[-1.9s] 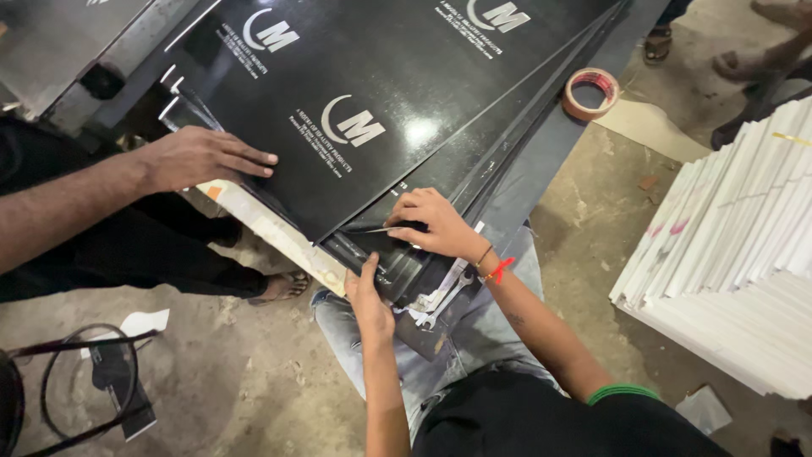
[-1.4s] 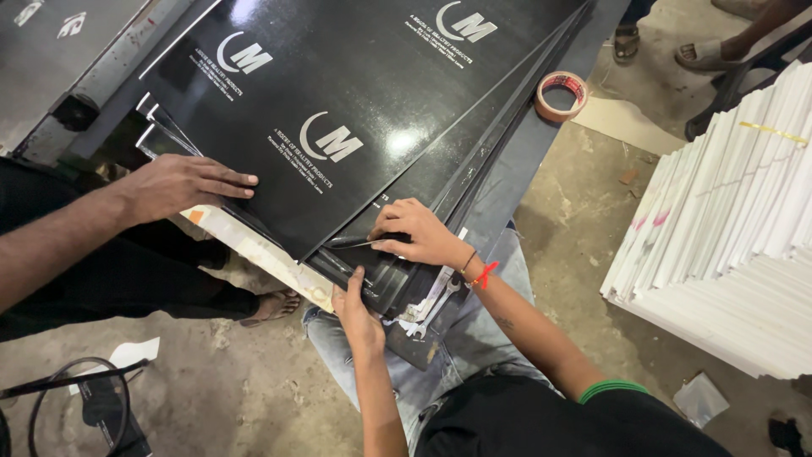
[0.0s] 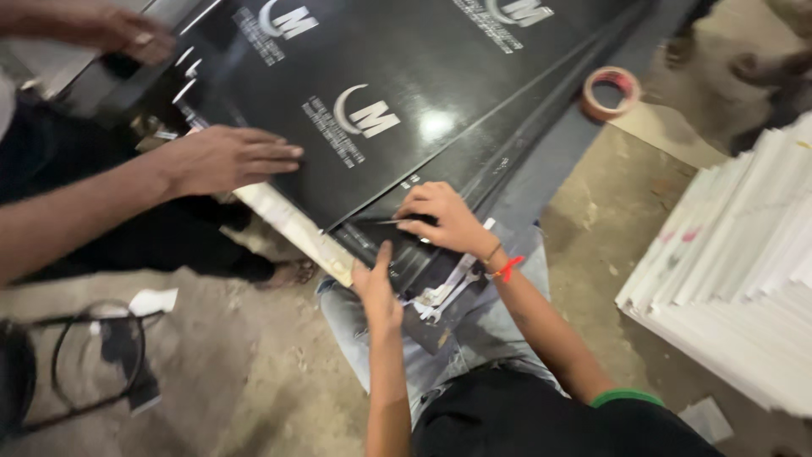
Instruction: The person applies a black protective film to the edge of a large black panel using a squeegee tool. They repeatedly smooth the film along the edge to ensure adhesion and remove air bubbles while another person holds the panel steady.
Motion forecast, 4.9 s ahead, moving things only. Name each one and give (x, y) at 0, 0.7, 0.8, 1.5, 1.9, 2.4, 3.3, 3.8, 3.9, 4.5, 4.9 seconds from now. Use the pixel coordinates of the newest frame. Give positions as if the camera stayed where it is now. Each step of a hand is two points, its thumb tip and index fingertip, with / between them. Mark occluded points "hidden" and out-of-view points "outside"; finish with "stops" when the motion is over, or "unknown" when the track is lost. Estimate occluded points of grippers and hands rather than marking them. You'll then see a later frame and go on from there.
glossy black printed sheet: (463, 155) (488, 140) (482, 136) (456, 73) (450, 73) (447, 73) (430, 55) stops
left hand: (388, 244)/(377, 236) (394, 240)/(389, 238) (394, 243)/(387, 238) (392, 242)/(388, 237) (392, 243)/(387, 234) (389, 245)/(385, 239) (387, 246)/(381, 232) (386, 248)/(378, 233) (385, 251)/(378, 233) (366, 259)/(369, 231) (383, 260)/(383, 254)
right hand: (404, 229)/(402, 221) (408, 230)/(403, 222) (408, 230)/(405, 222) (408, 202)/(403, 194) (381, 236)/(352, 222) (374, 227)/(347, 213) (376, 206)/(368, 203) stops

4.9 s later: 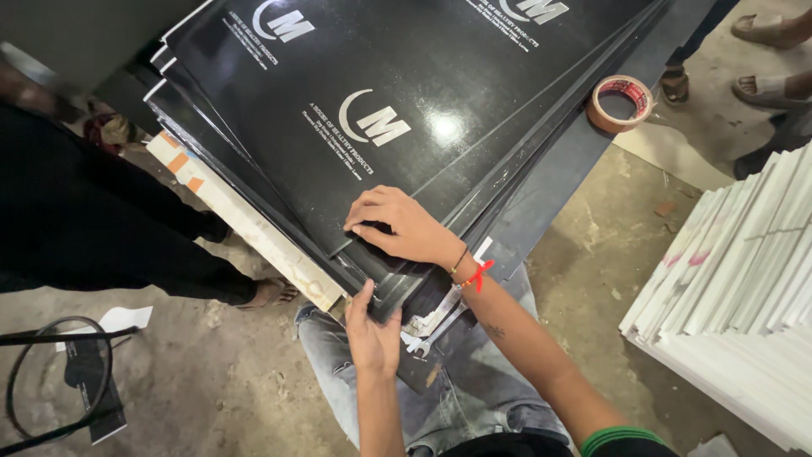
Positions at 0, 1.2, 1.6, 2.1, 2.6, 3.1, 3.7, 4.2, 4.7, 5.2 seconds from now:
glossy black printed sheet: hidden (433, 149) (423, 130) (397, 128) (391, 140) (392, 143) hidden hidden hidden hidden
glossy black printed sheet: hidden hidden hidden hidden (444, 181) (436, 177) (434, 145) (435, 142) (410, 137) (403, 146)
left hand: (366, 288)/(366, 281) (370, 260)/(364, 256) (374, 265)/(369, 264) (371, 266)/(371, 260) (379, 271)/(372, 262) (371, 261)/(359, 257) (362, 272)/(360, 257) (366, 271)/(363, 261) (370, 270)/(368, 262) (371, 282)/(360, 260)
right hand: (359, 232)/(351, 230) (389, 258)/(377, 232) (392, 241)/(381, 232) (368, 194)/(346, 192) (373, 221)/(357, 211) (397, 265)/(378, 237) (400, 250)/(378, 229) (397, 243)/(382, 224) (366, 222)/(357, 216) (382, 245)/(376, 231)

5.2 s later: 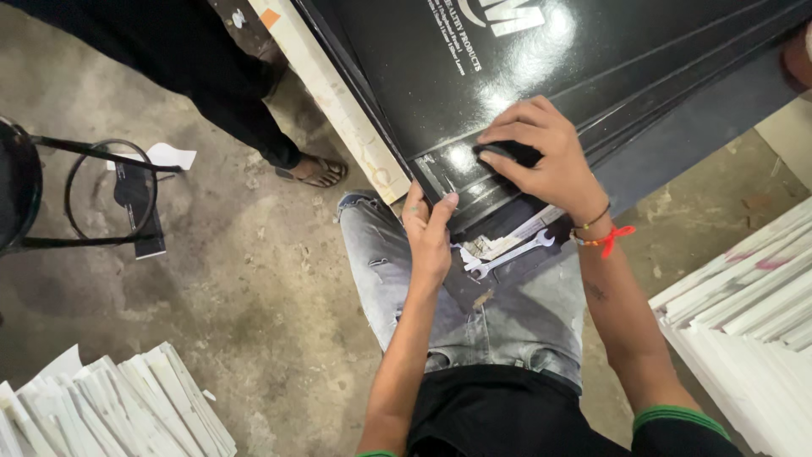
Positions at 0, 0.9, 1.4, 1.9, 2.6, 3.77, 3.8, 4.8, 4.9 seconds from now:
glossy black printed sheet: (596, 91) (594, 65) (585, 52) (579, 46) (553, 36) outside stops
left hand: (450, 197)/(444, 169) (452, 195)/(444, 166) (451, 195)/(444, 168) (453, 198)/(445, 170) (450, 200)/(443, 175) (433, 205)/(430, 175) (433, 204)/(430, 175) (438, 197)/(433, 174) (438, 198)/(432, 174)
right hand: (484, 158)/(483, 140) (492, 144)/(494, 140) (478, 148)/(481, 144) (497, 149)/(534, 144) (434, 153)/(427, 136) (463, 203)/(470, 161) (464, 201)/(471, 162) (479, 184)/(475, 159) (479, 185)/(477, 157)

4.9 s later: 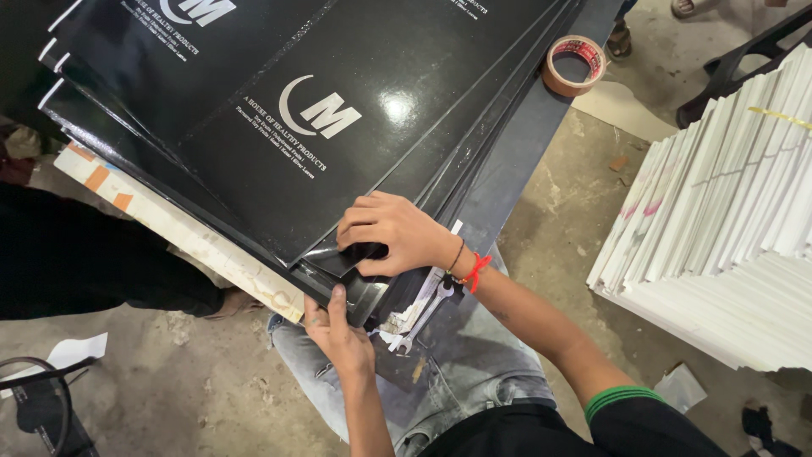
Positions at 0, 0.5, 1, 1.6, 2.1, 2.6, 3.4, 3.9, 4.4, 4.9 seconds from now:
glossy black printed sheet: (428, 155) (413, 153) (379, 135) (366, 95) (341, 77) (335, 87) (342, 116) hidden hidden hidden
glossy black printed sheet: hidden hidden hidden hidden hidden hidden (413, 149) (387, 116) (385, 105) (355, 90)
right hand: (363, 267)/(348, 248) (359, 264)/(354, 246) (361, 265)/(356, 245) (341, 248)/(321, 239) (327, 228)/(283, 218) (304, 270)/(271, 248) (348, 242)/(352, 235) (344, 255)/(351, 246) (361, 225)/(367, 226) (268, 235)/(274, 234)

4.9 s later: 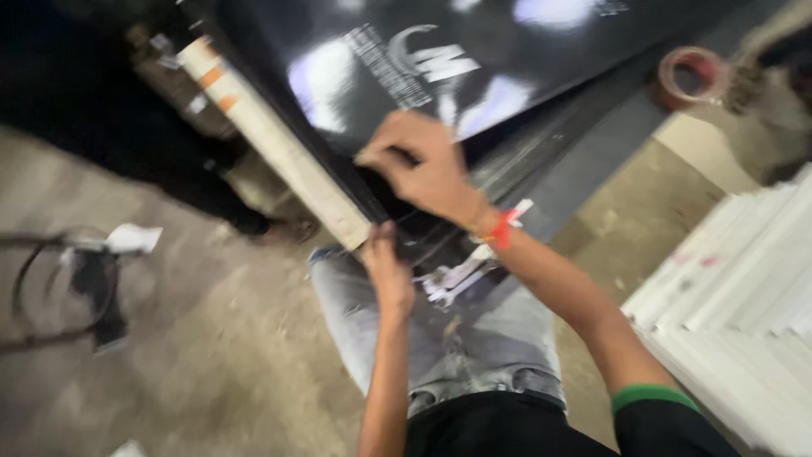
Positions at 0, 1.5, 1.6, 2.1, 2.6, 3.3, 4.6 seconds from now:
glossy black printed sheet: (469, 51) outside outside hidden hidden hidden hidden
glossy black printed sheet: hidden (501, 64) (482, 47) (439, 23) (445, 46) (430, 67) hidden
glossy black printed sheet: hidden hidden hidden hidden hidden (474, 122) (413, 90)
left hand: (385, 234)/(380, 224) (374, 231)/(371, 203) (372, 233)/(371, 204) (375, 234)/(376, 206) (375, 235)/(378, 213) (384, 226)/(382, 208) (386, 227)/(387, 210)
right hand: (366, 157)/(372, 157) (387, 220)/(385, 177) (386, 223)/(383, 183) (393, 210)/(389, 194) (387, 184)/(356, 171) (388, 225)/(378, 196) (425, 138)/(411, 140)

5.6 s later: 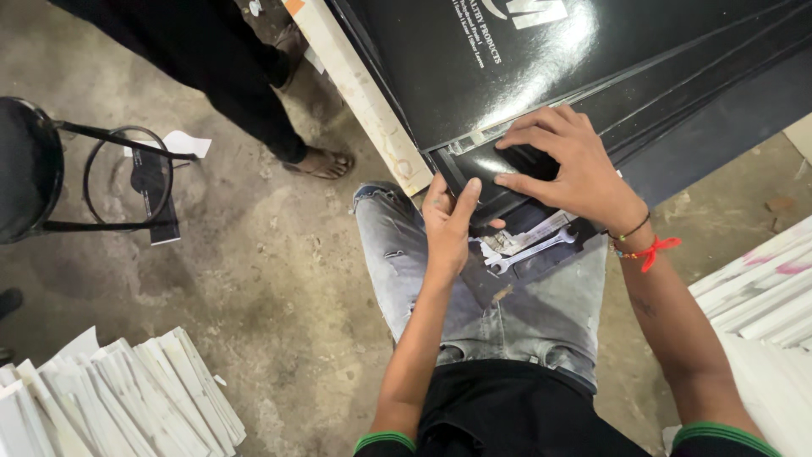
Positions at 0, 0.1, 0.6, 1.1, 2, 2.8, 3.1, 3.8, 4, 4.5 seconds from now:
glossy black printed sheet: hidden hidden (585, 97) (588, 53) outside outside (644, 5) outside stops
glossy black printed sheet: hidden hidden hidden hidden hidden hidden hidden (612, 36) (622, 61) (614, 87)
left hand: (475, 183)/(473, 163) (474, 182)/(472, 162) (473, 181)/(472, 159) (452, 160)/(465, 165) (454, 162)/(463, 157) (451, 151)/(454, 148) (456, 156)/(455, 145) (459, 160)/(455, 143) stops
right hand: (500, 181)/(504, 150) (499, 173)/(501, 141) (488, 161)/(487, 142) (480, 165)/(483, 132) (468, 135)/(471, 127) (513, 66)/(515, 85) (436, 125)/(454, 121) (477, 152)/(471, 116) (482, 161)/(480, 119) (482, 172)/(482, 122)

